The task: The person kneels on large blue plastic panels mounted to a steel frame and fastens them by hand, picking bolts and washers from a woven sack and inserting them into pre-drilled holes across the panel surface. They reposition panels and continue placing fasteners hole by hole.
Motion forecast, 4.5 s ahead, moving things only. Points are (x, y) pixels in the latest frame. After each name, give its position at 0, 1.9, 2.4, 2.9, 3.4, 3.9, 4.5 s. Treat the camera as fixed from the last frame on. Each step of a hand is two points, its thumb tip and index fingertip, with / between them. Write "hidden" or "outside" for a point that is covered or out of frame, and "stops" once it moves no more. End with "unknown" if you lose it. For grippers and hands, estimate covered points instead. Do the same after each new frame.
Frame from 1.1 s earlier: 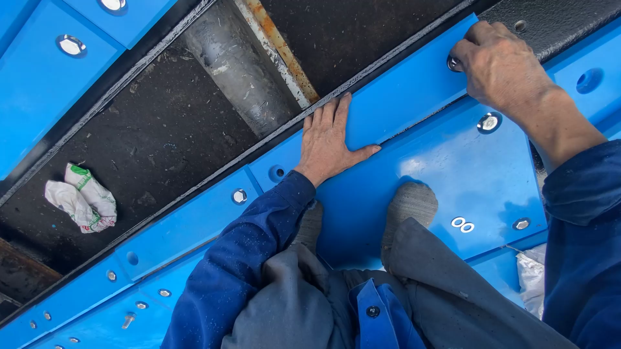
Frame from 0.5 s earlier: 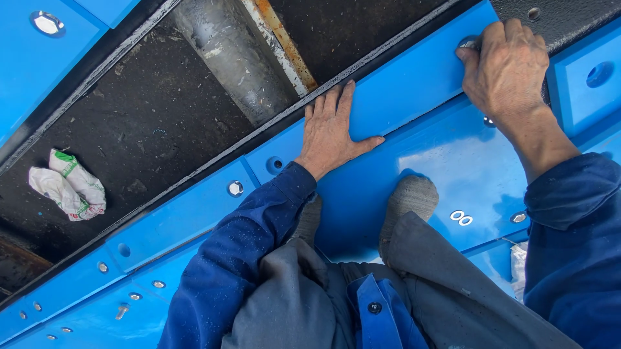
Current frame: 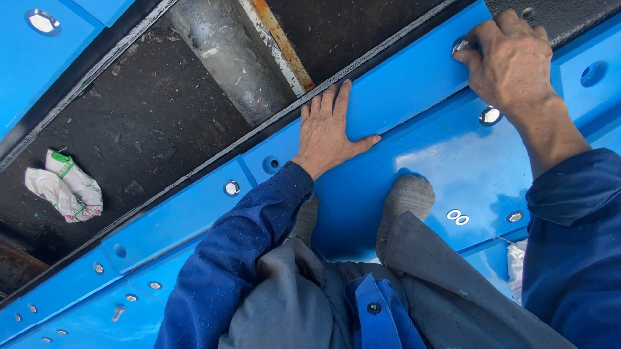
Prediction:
left hand: (375, 143)/(347, 82) (246, 153)/(250, 147) (255, 167)/(249, 148) (263, 169)/(248, 144) (269, 144)/(260, 131) (307, 122)/(299, 109) (393, 169)/(386, 152)

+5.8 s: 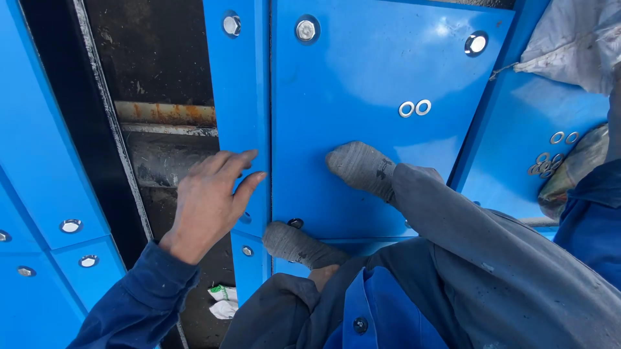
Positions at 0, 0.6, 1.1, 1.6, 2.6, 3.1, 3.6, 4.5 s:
silver hex bolt: hidden (509, 94) (369, 103) (288, 131) (274, 151) (259, 218) (260, 246) (237, 230)
flat metal washer: (407, 109) hidden hidden (284, 135) (279, 148) (274, 203) hidden hidden
left hand: (266, 178)/(259, 155) (396, 115)/(400, 110) (353, 124)/(352, 118) (269, 133)/(262, 114) (270, 156)/(265, 151) (258, 215)/(263, 207) (251, 250)/(258, 238) (271, 242)/(222, 230)

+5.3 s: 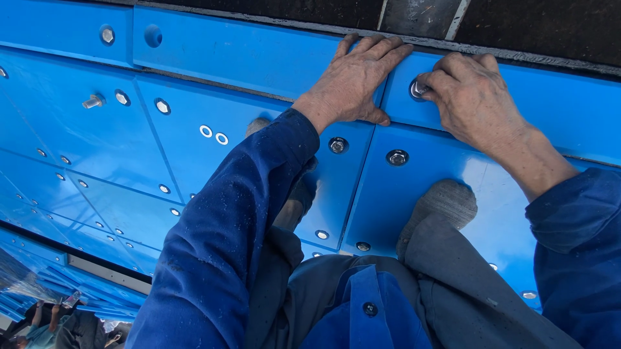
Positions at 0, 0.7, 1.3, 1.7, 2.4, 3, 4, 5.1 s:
right hand: (424, 96)/(422, 83) (425, 97)/(420, 80) (426, 98)/(420, 87) (425, 95)/(419, 87) (421, 102)/(420, 81) (418, 101)/(425, 78) (418, 96)/(433, 75) (466, 27)/(476, 4)

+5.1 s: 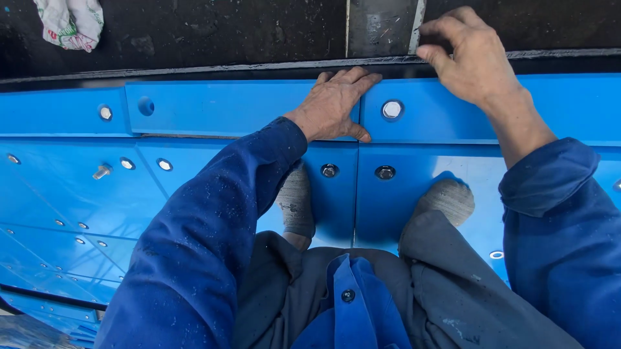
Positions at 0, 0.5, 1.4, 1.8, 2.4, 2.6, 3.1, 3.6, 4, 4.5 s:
left hand: (365, 146)/(379, 77) (361, 149)/(377, 78) (360, 152)/(377, 78) (362, 151)/(378, 78) (361, 152)/(379, 77) (361, 152)/(378, 78) (324, 152)/(332, 71) (251, 136)/(214, 85) (251, 112)/(224, 83) (246, 106)/(224, 82)
right hand: (421, 57)/(427, 34) (389, 121)/(391, 106) (390, 119)/(396, 104) (382, 118)/(407, 110) (390, 121)/(403, 105) (393, 123)/(394, 106) (394, 121)/(400, 105) (392, 123)/(413, 118) (402, 122)/(414, 112) (401, 118)/(424, 119)

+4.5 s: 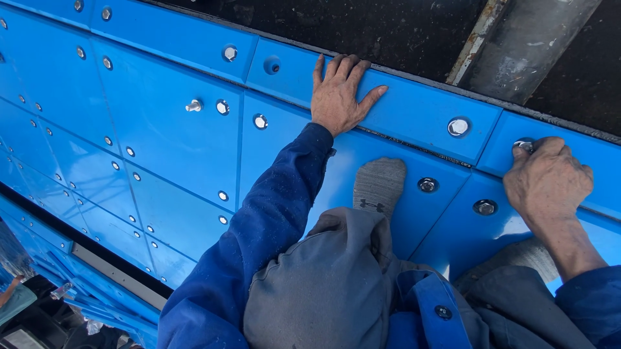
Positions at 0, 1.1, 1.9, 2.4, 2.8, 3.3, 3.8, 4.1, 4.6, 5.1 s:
left hand: (386, 91)/(368, 62) (379, 81)/(366, 58) (389, 84)/(376, 59) (443, 90)/(423, 62) outside outside outside outside outside outside
right hand: (520, 156)/(545, 164) (536, 167)/(549, 157) outside (593, 322)/outside outside outside outside outside outside outside

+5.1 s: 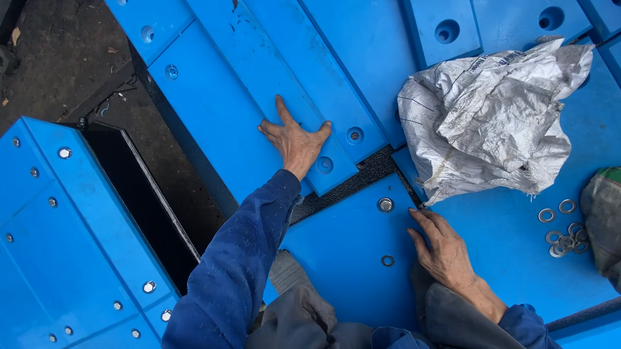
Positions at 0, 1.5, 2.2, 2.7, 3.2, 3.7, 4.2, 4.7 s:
narrow blue plastic strip: (267, 87) (372, 83) (392, 82) hidden hidden hidden hidden hidden
large blue plastic panel: (215, 116) (261, 121) (233, 132) (259, 146) (261, 156) (261, 168) (262, 176) (252, 188)
left hand: (332, 126)/(275, 98) (284, 223)/(271, 205) (277, 224)/(267, 202) (283, 241)/(270, 220) (279, 237)/(273, 218) (280, 236)/(274, 218) (277, 238)/(274, 221) (257, 218)/(236, 207)
right hand: (409, 233)/(412, 211) (357, 142)/(348, 122) (370, 152)/(349, 136) (366, 194)/(356, 176) (370, 188)/(361, 174) (371, 186)/(365, 176) (372, 187)/(368, 180) (386, 169)/(383, 152)

